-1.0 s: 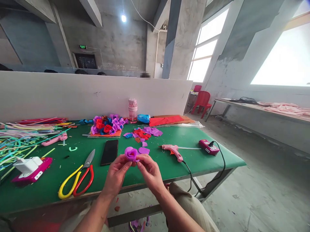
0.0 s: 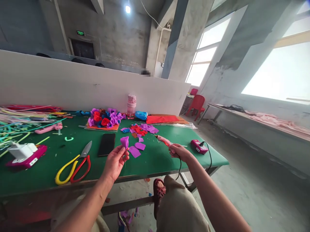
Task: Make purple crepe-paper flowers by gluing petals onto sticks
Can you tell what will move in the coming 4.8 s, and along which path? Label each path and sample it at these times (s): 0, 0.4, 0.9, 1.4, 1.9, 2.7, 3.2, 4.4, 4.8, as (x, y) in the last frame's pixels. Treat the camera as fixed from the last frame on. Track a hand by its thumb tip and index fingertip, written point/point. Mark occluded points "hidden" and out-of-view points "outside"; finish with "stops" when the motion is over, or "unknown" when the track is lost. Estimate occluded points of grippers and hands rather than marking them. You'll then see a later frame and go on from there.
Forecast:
purple crepe-paper flower on a stick: (125, 142) (120, 141) (118, 142) (117, 142) (118, 142) (117, 142) (120, 141) (124, 142) (124, 142)
pink hot glue gun with orange trigger: (167, 142) (155, 137) (140, 143) (136, 144) (135, 145) (139, 144) (165, 145) stops
left hand: (126, 148)/(125, 146) (121, 147)/(120, 146) (119, 147)/(119, 146) (119, 147)/(119, 146) (119, 147)/(119, 146) (118, 147)/(118, 146) (120, 148)/(119, 147) (125, 148)/(124, 146) (125, 149)/(124, 148)
right hand: (167, 145)/(169, 149) (154, 146)/(152, 144) (144, 149)/(142, 148) (140, 151)/(138, 145) (138, 151)/(136, 144) (143, 150)/(141, 146) (164, 145)/(166, 151) (130, 150)/(126, 145) (129, 153)/(126, 148)

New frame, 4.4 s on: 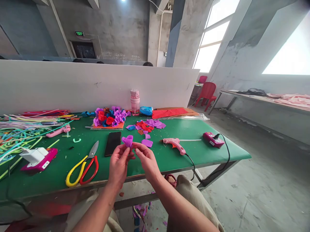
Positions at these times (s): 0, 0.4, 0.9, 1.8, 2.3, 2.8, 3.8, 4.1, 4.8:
purple crepe-paper flower on a stick: (128, 141) (128, 141) (125, 140) (137, 144) (141, 144) (142, 144) (144, 162) (142, 164) (141, 155)
left hand: (130, 148)/(129, 145) (130, 149)/(129, 147) (129, 147)/(126, 146) (139, 153)/(136, 150) (140, 154)/(138, 153) (141, 154)/(140, 155) (138, 153)/(142, 162) (142, 156)/(141, 163) (133, 151)/(134, 154)
right hand: (136, 150)/(131, 145) (135, 153)/(131, 148) (139, 149)/(136, 144) (140, 152)/(139, 150) (141, 152)/(141, 151) (138, 152)/(139, 151) (151, 155)/(143, 153) (150, 158)/(142, 155) (147, 157)/(144, 157)

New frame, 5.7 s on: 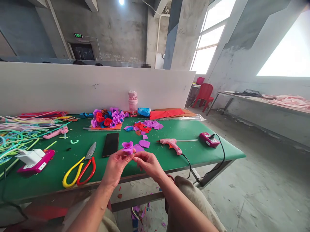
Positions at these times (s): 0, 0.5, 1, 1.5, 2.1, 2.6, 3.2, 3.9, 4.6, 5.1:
purple crepe-paper flower on a stick: (128, 148) (124, 153) (127, 152) (129, 151) (122, 149) (126, 144) (129, 140) (127, 141) (125, 141) (132, 142)
left hand: (134, 154)/(133, 152) (122, 153)/(121, 150) (130, 154)/(127, 152) (131, 153)/(127, 152) (130, 153)/(130, 147) (132, 152)/(133, 151) (132, 148)/(132, 149) (130, 149)/(131, 151) (127, 148)/(128, 150) (141, 153)/(137, 155)
right hand: (134, 157)/(133, 160) (133, 152)/(131, 156) (136, 152)/(138, 156) (132, 155)/(131, 158) (144, 146)/(142, 152) (151, 149)/(150, 154) (149, 143)/(147, 145) (146, 141)/(146, 141) (146, 149)/(145, 149) (142, 160)/(143, 153)

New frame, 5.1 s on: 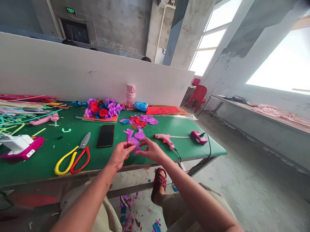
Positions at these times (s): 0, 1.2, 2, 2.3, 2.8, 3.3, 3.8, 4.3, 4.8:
purple crepe-paper flower on a stick: (129, 135) (136, 139) (134, 141) stops
pink hot glue gun with orange trigger: (165, 139) (165, 137) (157, 145) (153, 147) (150, 149) (149, 150) (150, 149) (153, 146) (151, 149)
large purple crepe-paper petal: (134, 144) (140, 150) (137, 152) stops
right hand: (137, 152)/(139, 146) (168, 141)/(169, 142) (159, 148)/(158, 150) (155, 152)/(154, 154) (152, 153)/(154, 158) (151, 154)/(153, 156) (153, 152)/(155, 156) (156, 150)/(155, 152) (153, 153)/(155, 156)

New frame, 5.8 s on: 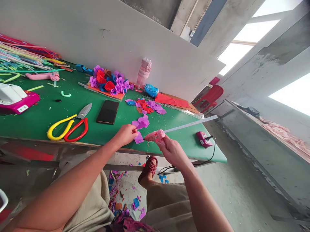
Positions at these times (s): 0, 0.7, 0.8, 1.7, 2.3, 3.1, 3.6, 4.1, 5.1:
purple crepe-paper flower on a stick: (136, 124) (136, 124) (136, 124) (136, 124) (136, 124) (136, 124) (136, 124) (136, 124) (137, 115)
pink hot glue gun with orange trigger: (156, 136) (157, 136) (156, 136) (156, 137) (159, 136) (154, 137) (152, 137) (153, 138) (177, 132)
large purple crepe-paper petal: (139, 138) (139, 138) (139, 138) (138, 138) (139, 138) (138, 138) (138, 138) (138, 139) (138, 131)
left hand: (136, 134)/(135, 137) (137, 134)/(135, 137) (137, 134)/(135, 136) (136, 134)/(135, 137) (136, 134)/(135, 137) (136, 135)/(136, 137) (137, 134)/(136, 137) (136, 134)/(136, 137) (138, 129)/(134, 126)
right hand: (159, 142)/(158, 142) (160, 142)/(159, 143) (159, 143)/(158, 144) (159, 142)/(157, 146) (161, 142)/(159, 143) (157, 143)/(157, 147) (155, 144)/(154, 144) (155, 144)/(154, 144) (180, 132)/(177, 139)

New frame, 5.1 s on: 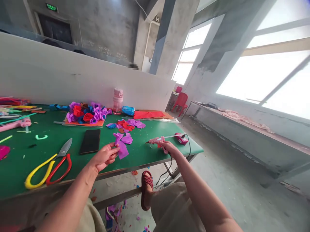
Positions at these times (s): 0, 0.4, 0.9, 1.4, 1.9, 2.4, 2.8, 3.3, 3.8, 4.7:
purple crepe-paper flower on a stick: (118, 137) (116, 137) (110, 137) (118, 136) (116, 133) (121, 135) stops
large purple crepe-paper petal: (123, 150) (121, 152) (114, 153) (126, 143) (129, 139) stops
left hand: (122, 148)/(118, 147) (120, 149)/(116, 148) (114, 148)/(111, 149) (119, 143)/(118, 145) (118, 143)/(120, 146) (124, 144)/(124, 147) (127, 145)/(127, 147) (128, 146)/(127, 147) (128, 146)/(126, 146) (127, 147)/(122, 147)
right hand: (158, 140)/(159, 147) (143, 136)/(140, 141) (124, 140)/(122, 148) (128, 141)/(128, 145) (133, 136)/(131, 139) (134, 136)/(130, 141) (133, 137)/(129, 142) (132, 138)/(127, 143) (132, 138)/(127, 142) (134, 137)/(128, 140)

